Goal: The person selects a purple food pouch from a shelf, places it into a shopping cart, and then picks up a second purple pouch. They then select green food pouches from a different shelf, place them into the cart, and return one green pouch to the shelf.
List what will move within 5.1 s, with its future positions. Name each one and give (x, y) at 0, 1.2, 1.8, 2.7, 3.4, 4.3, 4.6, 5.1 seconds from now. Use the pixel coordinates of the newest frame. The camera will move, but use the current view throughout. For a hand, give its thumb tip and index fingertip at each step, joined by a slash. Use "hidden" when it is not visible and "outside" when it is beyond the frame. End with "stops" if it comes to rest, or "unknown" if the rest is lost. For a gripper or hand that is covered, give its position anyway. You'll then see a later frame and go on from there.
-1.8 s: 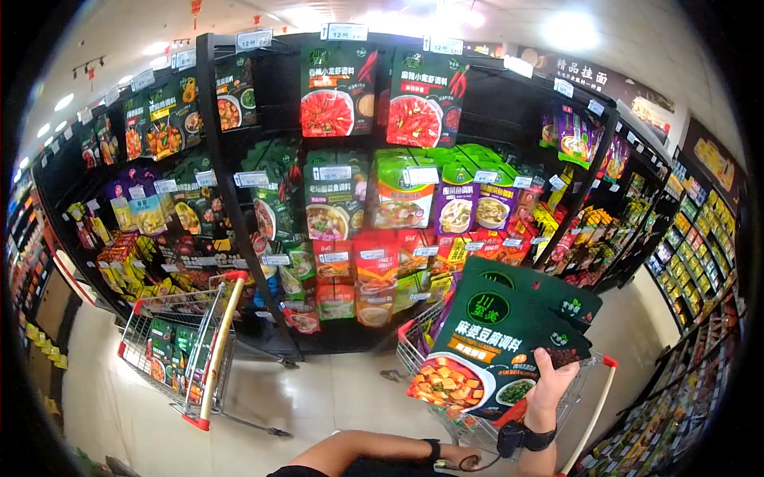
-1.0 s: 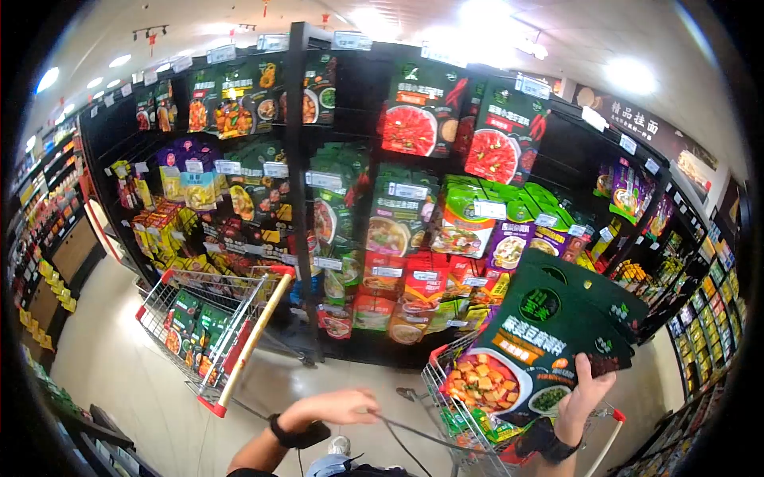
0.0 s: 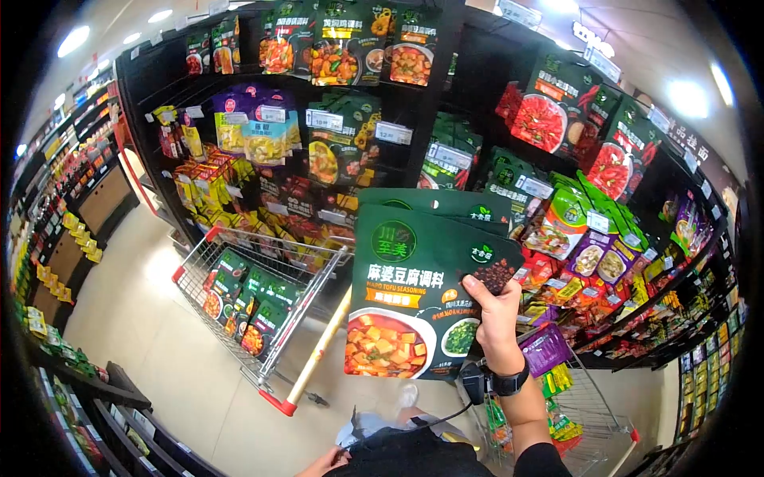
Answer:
stack of green mapo tofu seasoning pouches: (426, 286) (387, 123) (363, 111) (373, 113) (377, 122) (391, 144) (395, 146) (378, 130)
left hand: (342, 454)/(346, 453) (323, 307)/(331, 300) (332, 85)/(324, 79) (341, 105)/(341, 103) (341, 119)/(341, 116) (359, 130)/(364, 128) (354, 126)/(366, 130) (325, 108)/(333, 109)
right hand: (466, 279)/(472, 274) (417, 116)/(421, 112) (399, 103)/(403, 100) (411, 127)/(419, 95) (412, 127)/(427, 118) (444, 148)/(452, 138) (448, 152)/(455, 141) (439, 164)/(439, 157)

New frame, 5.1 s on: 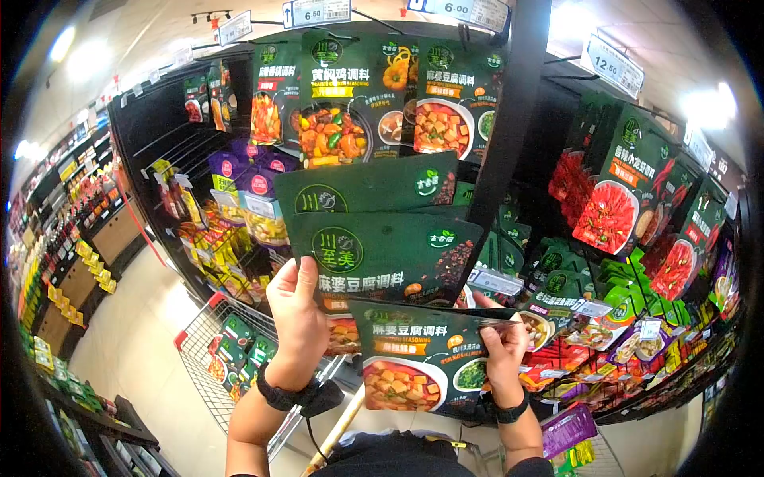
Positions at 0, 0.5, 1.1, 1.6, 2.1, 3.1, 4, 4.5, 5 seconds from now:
stack of green mapo tofu seasoning pouches: (394, 286) (396, 303) (403, 317) (398, 331) (394, 344) (398, 335) (393, 343) (389, 345) (393, 355)
left hand: (306, 258)/(321, 253) (307, 272)/(323, 262) (313, 286)/(327, 279) (316, 291)/(322, 308) (320, 298)/(319, 329) (329, 323)/(337, 306) (325, 318)/(337, 310) (346, 332)/(343, 317) (348, 351)/(345, 330)
right hand: (482, 326)/(483, 311) (455, 335)/(458, 331) (444, 346)/(454, 344) (449, 341)/(454, 341) (449, 346)/(453, 345) (445, 353)/(467, 355) (441, 332)/(443, 326) (438, 338)/(440, 323) (440, 352)/(441, 337)

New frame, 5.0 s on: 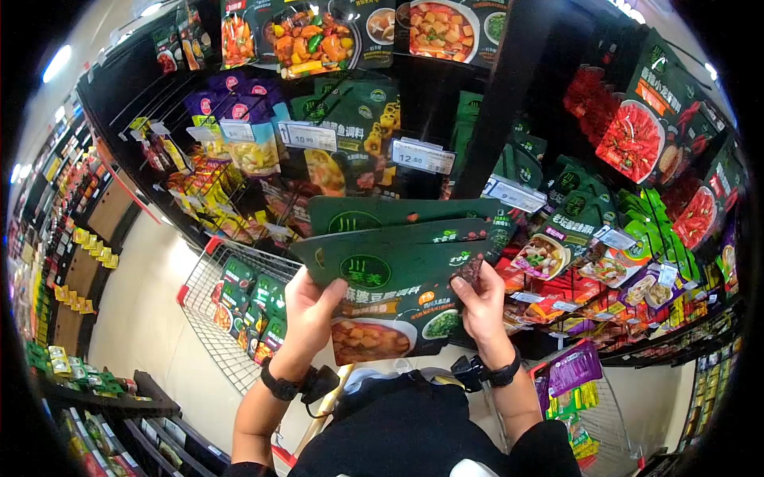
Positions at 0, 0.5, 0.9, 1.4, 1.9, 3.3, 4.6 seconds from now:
stack of green mapo tofu seasoning pouches: (398, 284) (394, 311) (402, 322) (393, 335) (394, 341) (397, 340) (398, 345)
left hand: (343, 282)/(339, 256) (359, 304)/(352, 272) (366, 317)/(356, 309) (362, 359)/(354, 341) (365, 368)/(352, 344) (368, 352)/(359, 343) (369, 342)/(361, 332)
right hand: (453, 279)/(454, 261) (441, 315)/(449, 315) (443, 325)/(455, 327) (439, 340)/(446, 338) (435, 347)/(438, 344) (437, 344)/(438, 337) (440, 342)/(444, 336)

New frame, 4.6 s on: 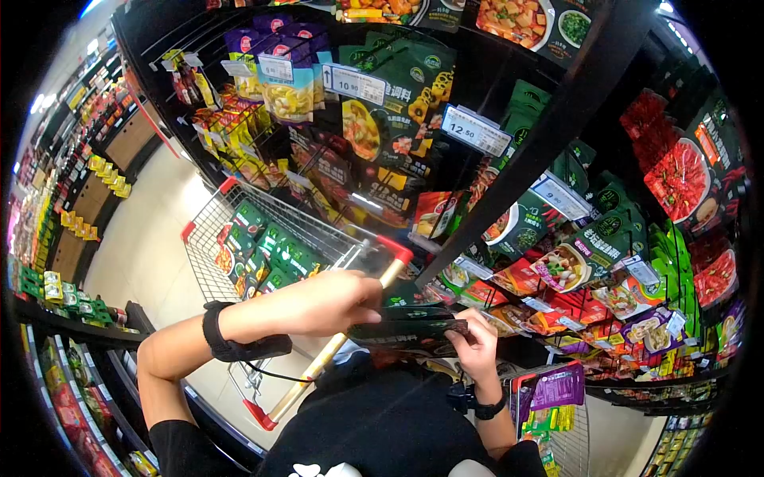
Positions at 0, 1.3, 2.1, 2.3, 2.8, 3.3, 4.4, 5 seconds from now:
stack of green mapo tofu seasoning pouches: (406, 328) (407, 323) (395, 317) (394, 316) (394, 316) (393, 317) (410, 326) (415, 319)
left hand: (377, 319)/(370, 306) (379, 324)/(380, 307) (382, 308)/(382, 281) (379, 302)/(377, 291) (370, 310)/(379, 291) (372, 307)/(379, 289) (390, 318)/(396, 303) (380, 315)/(373, 304)

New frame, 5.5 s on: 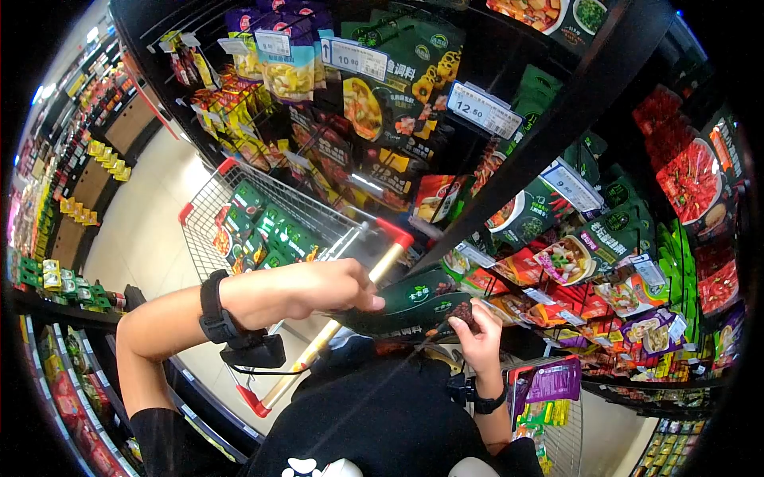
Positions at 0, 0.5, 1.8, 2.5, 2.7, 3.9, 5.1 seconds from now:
stack of green mapo tofu seasoning pouches: (406, 310) (408, 308) (411, 316) (405, 309) (400, 307) (401, 325) (420, 332)
left hand: (380, 304)/(373, 305) (384, 295)/(373, 296) (365, 314)/(361, 305) (387, 297)/(378, 295) (387, 294)/(380, 293) (413, 308)/(398, 309) (409, 335)/(386, 329)

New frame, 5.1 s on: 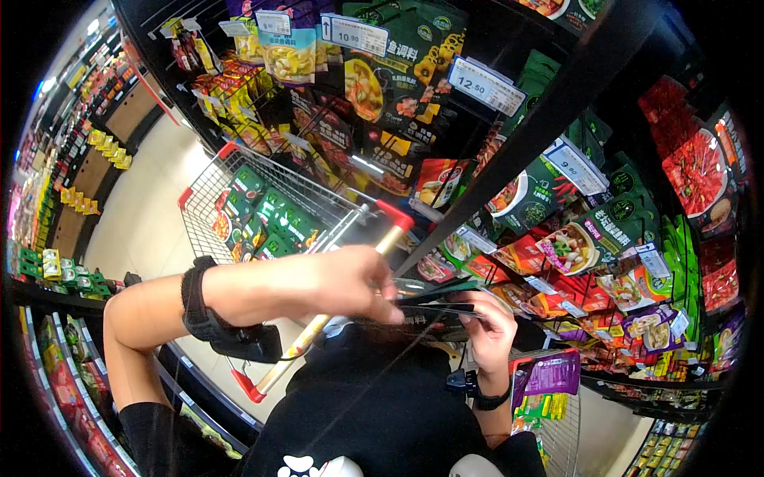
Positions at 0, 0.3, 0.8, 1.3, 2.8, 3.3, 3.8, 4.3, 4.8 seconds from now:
stack of green mapo tofu seasoning pouches: (418, 314) (399, 316) (368, 304) (319, 281) (334, 295) (337, 278) (332, 289) (351, 285) (398, 285)
green mapo tofu seasoning pouch: (412, 290) (375, 270) (353, 254) (291, 217) outside hidden outside outside outside
left hand: (406, 315)/(382, 309) (376, 269)/(358, 261) (351, 240)/(338, 242) (287, 197)/(276, 193) unknown
right hand: (462, 313)/(461, 304) (462, 313)/(453, 305) (423, 295)/(408, 287) (381, 289)/(362, 279) (390, 293)/(385, 280) (385, 276)/(382, 266) (378, 283)/(374, 273) (384, 288)/(383, 276) (449, 285)/(453, 278)

